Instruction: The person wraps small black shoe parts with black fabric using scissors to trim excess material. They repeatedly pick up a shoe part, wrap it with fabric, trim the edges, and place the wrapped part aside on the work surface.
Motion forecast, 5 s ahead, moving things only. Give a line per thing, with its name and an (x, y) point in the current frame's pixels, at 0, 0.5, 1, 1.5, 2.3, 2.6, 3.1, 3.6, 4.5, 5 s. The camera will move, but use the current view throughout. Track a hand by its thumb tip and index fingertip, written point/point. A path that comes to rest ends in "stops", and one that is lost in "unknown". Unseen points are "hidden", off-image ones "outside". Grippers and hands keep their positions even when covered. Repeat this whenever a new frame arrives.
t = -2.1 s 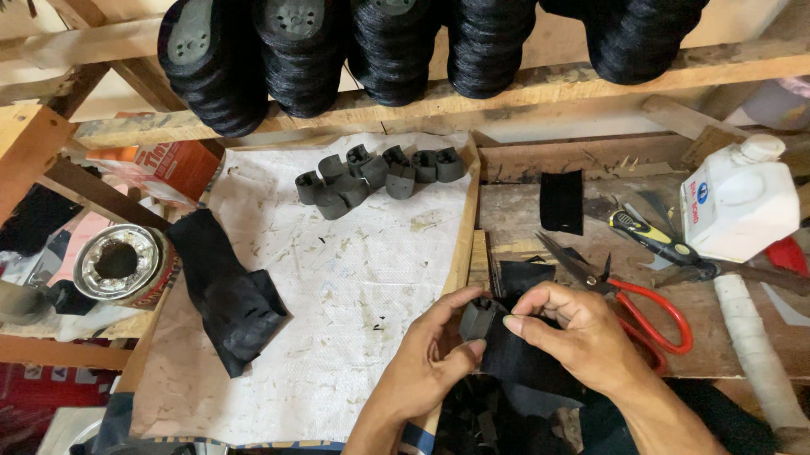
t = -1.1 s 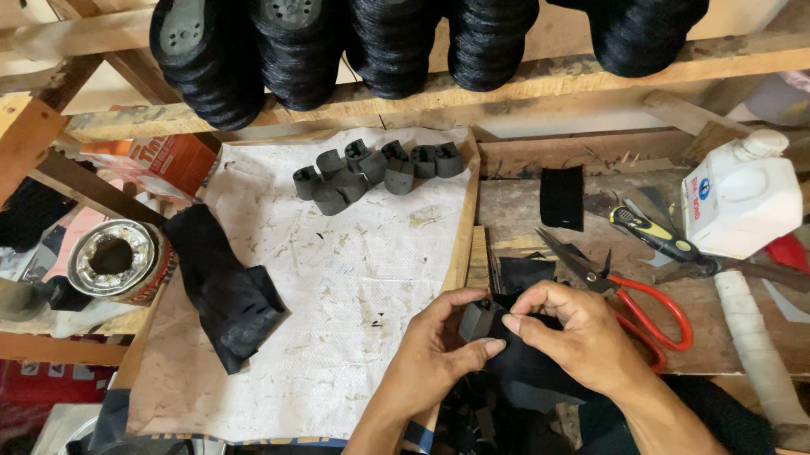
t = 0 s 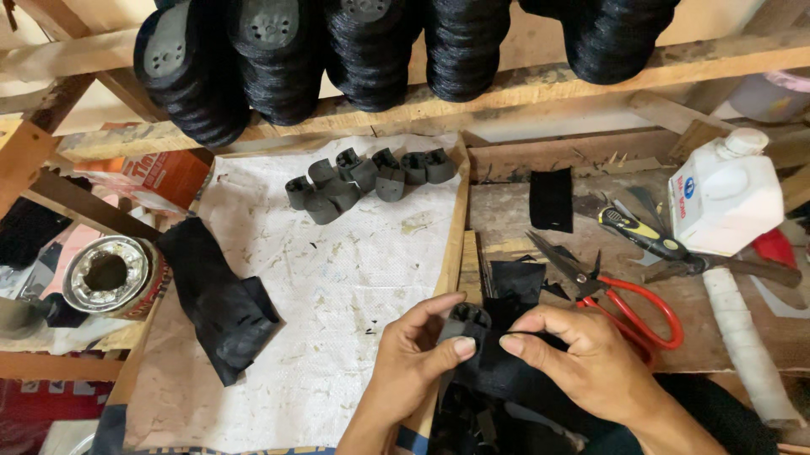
small black shoe heel block: (464, 331) (477, 346) (465, 326) (472, 332) (480, 357) (485, 340) (463, 343) (474, 373) (467, 336) (477, 364)
long black fabric strip: (519, 374) (523, 385) (524, 378) (521, 369) (523, 387) (531, 384) (526, 391) (524, 407) (522, 390) (529, 401)
left hand: (472, 345)/(465, 299) (474, 355)/(473, 313) (476, 351)/(463, 298) (469, 359)/(465, 305) (464, 375)/(477, 319) (473, 349)/(487, 315) (476, 376)/(458, 309) (469, 405)/(474, 347) (478, 360)/(457, 298) (473, 386)/(478, 331)
right hand: (511, 343)/(516, 342) (509, 345)/(512, 343) (514, 358)/(517, 353) (530, 339)/(529, 334) (518, 347)/(517, 347) (518, 342)/(519, 336) (516, 370)/(520, 361) (510, 373)/(509, 363) (516, 363)/(517, 353) (516, 363)/(517, 359)

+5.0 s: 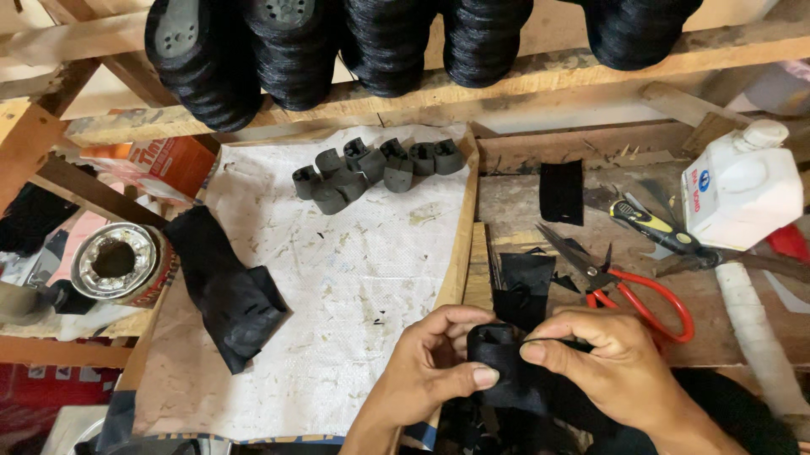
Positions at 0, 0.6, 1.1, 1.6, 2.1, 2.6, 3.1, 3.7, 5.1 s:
small black shoe heel block: (492, 351) (496, 334) (485, 321) (485, 329) (505, 329) (452, 310) (427, 292) (448, 314) (460, 334)
long black fabric strip: (544, 389) (539, 375) (538, 383) (545, 375) (547, 377) (510, 359) (521, 270) (554, 266) (572, 266)
red-handled scissors: (609, 282) (609, 282) (609, 282) (609, 282) (609, 282) (609, 282) (609, 282) (611, 297) outside
left hand: (489, 374)/(493, 320) (513, 368)/(507, 305) (492, 341)/(479, 291) (483, 351)/(477, 300) (499, 346)/(496, 297) (453, 321)/(441, 275) (431, 300)/(418, 268) (455, 334)/(438, 288) (466, 354)/(446, 303)
right hand: (531, 352)/(531, 348) (521, 337)/(523, 336) (526, 352)/(529, 340) (540, 347)/(538, 340) (532, 337)/(540, 330) (531, 387)/(509, 341) (613, 222)/(630, 191) (637, 337)/(650, 320) outside

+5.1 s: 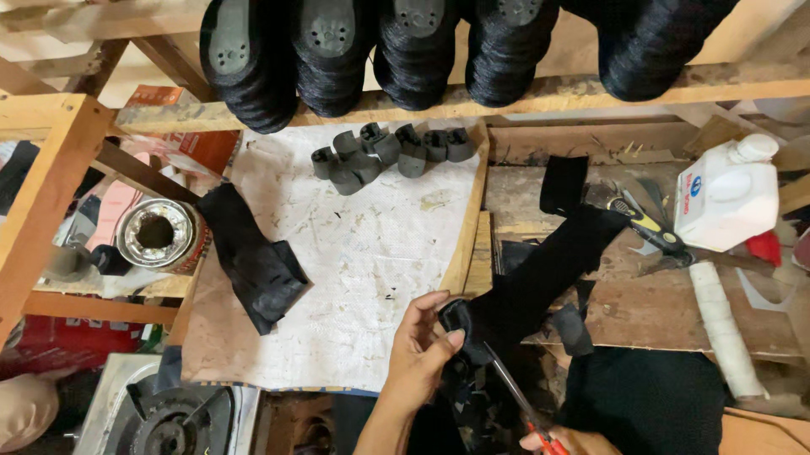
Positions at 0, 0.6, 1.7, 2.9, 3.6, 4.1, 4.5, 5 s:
small black shoe heel block: (457, 321) (458, 313) (468, 328) stops
red-handled scissors: (529, 415) (531, 403) (531, 411) (532, 412) (527, 400) (528, 384) (525, 379) (572, 329)
left hand: (461, 337)/(447, 296) (463, 330)/(451, 290) (472, 347)/(461, 299) (475, 355)/(463, 308) (477, 353)/(463, 306) (481, 352)/(470, 306) (479, 351)/(470, 307) (475, 352)/(461, 305)
right hand: (537, 444)/(526, 424) (543, 441)/(531, 422) (544, 442)/(525, 426) (542, 448)/(534, 438) (532, 429)/(521, 423) (526, 409)/(515, 404) (524, 401)/(513, 398) (566, 357)/(574, 350)

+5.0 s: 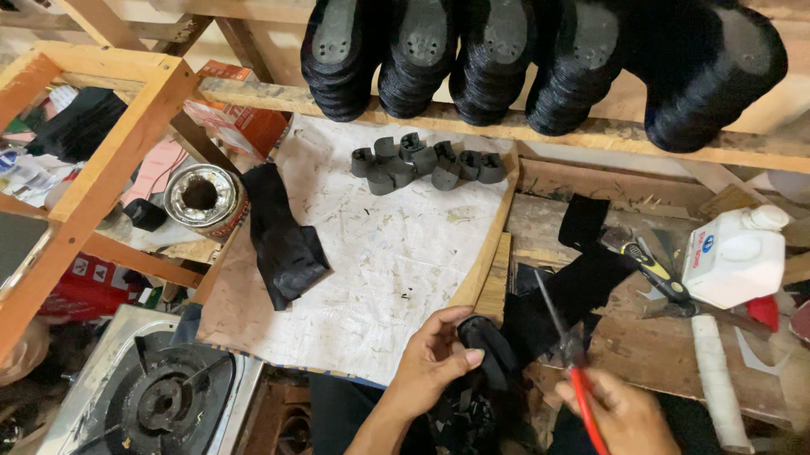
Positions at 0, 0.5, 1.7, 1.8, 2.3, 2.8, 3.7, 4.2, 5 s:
small black shoe heel block: (478, 339) (502, 354) (523, 383) (524, 375) (498, 361) (500, 361) (520, 371) (517, 361) (515, 367)
red-handled scissors: (571, 356) (630, 321) (630, 321) (630, 321) (628, 324) (627, 346) (581, 425) (589, 423) (580, 424)
left hand: (480, 358)/(473, 313) (502, 377)/(495, 325) (522, 390)/(518, 349) (528, 393)/(511, 337) (510, 376)/(507, 339) (516, 379)/(507, 334) (537, 392)/(530, 345) (546, 389)/(525, 334) (544, 394)/(517, 341)
right hand: (561, 381)/(568, 378) (557, 395)/(570, 362) (530, 402)/(534, 372) (534, 394)/(540, 366) (634, 366)/(655, 344) (638, 411)/(631, 377) outside/(590, 420) outside/(591, 417) outside/(582, 421)

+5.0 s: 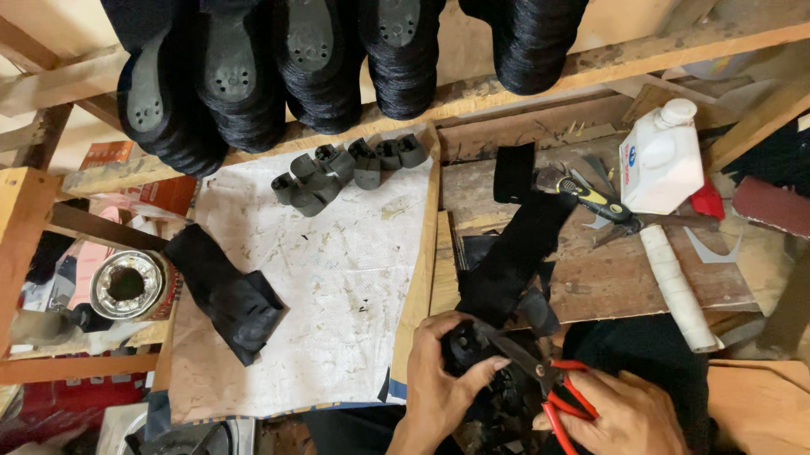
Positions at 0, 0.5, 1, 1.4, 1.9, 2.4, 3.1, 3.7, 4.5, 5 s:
small black shoe heel block: (464, 346) (463, 347) (449, 350) (456, 353) (460, 356) (476, 366) (464, 353) (461, 353) (449, 356) (456, 377)
red-handled scissors: (547, 377) (551, 368) (547, 380) (543, 386) (548, 388) (538, 384) (558, 360) (545, 364) (575, 297) (582, 263)
left hand: (500, 362)/(458, 321) (487, 359)/(453, 322) (478, 354)/(443, 324) (472, 362)/(443, 334) (484, 365)/(451, 330) (499, 377)/(468, 343) (495, 375)/(451, 323) (463, 373)/(456, 331) (426, 355)/(443, 328) (426, 340)/(457, 348)
right hand: (545, 417)/(555, 370) (542, 407)/(559, 357) (549, 429)/(560, 377) (554, 437)/(562, 382) (554, 441)/(565, 387) (537, 433)/(551, 383) (549, 392)/(563, 353) (538, 399)/(556, 370) (571, 322)/(596, 305) (570, 304)/(591, 283)

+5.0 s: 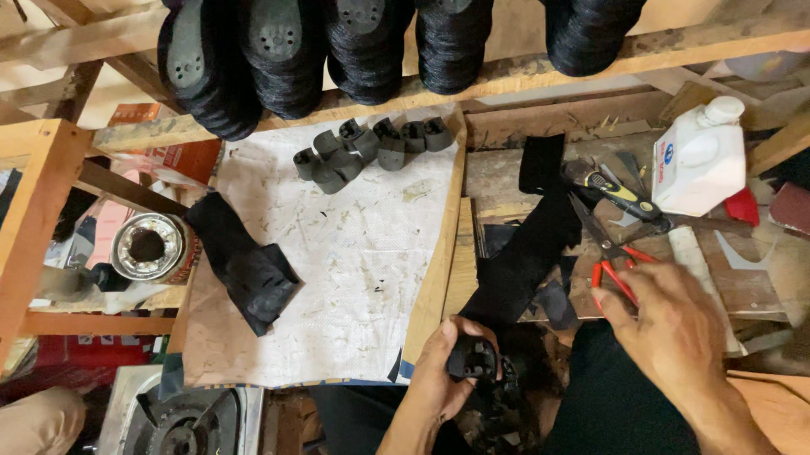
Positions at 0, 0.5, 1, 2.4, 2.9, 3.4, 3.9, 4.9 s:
small black shoe heel block: (473, 359) (506, 363) (507, 360) (528, 361) (529, 360) (526, 370) (476, 351) (477, 332)
red-handled scissors: (611, 255) (615, 255) (615, 255) (615, 255) (615, 255) (615, 255) (615, 255) (568, 353)
left hand: (446, 320)/(476, 331) (484, 332)/(494, 344) (475, 321)/(489, 335) (517, 370)/(523, 327) (536, 387)/(514, 331) (536, 405)/(526, 343) (473, 367)/(478, 326) (446, 333)/(482, 306)
right hand: (596, 295)/(618, 276) (522, 354)/(507, 339) (518, 385)/(503, 328) (521, 379)/(533, 322) (556, 344)/(536, 345) (543, 362)/(521, 356) (597, 315)/(609, 299) (560, 392)/(566, 373)

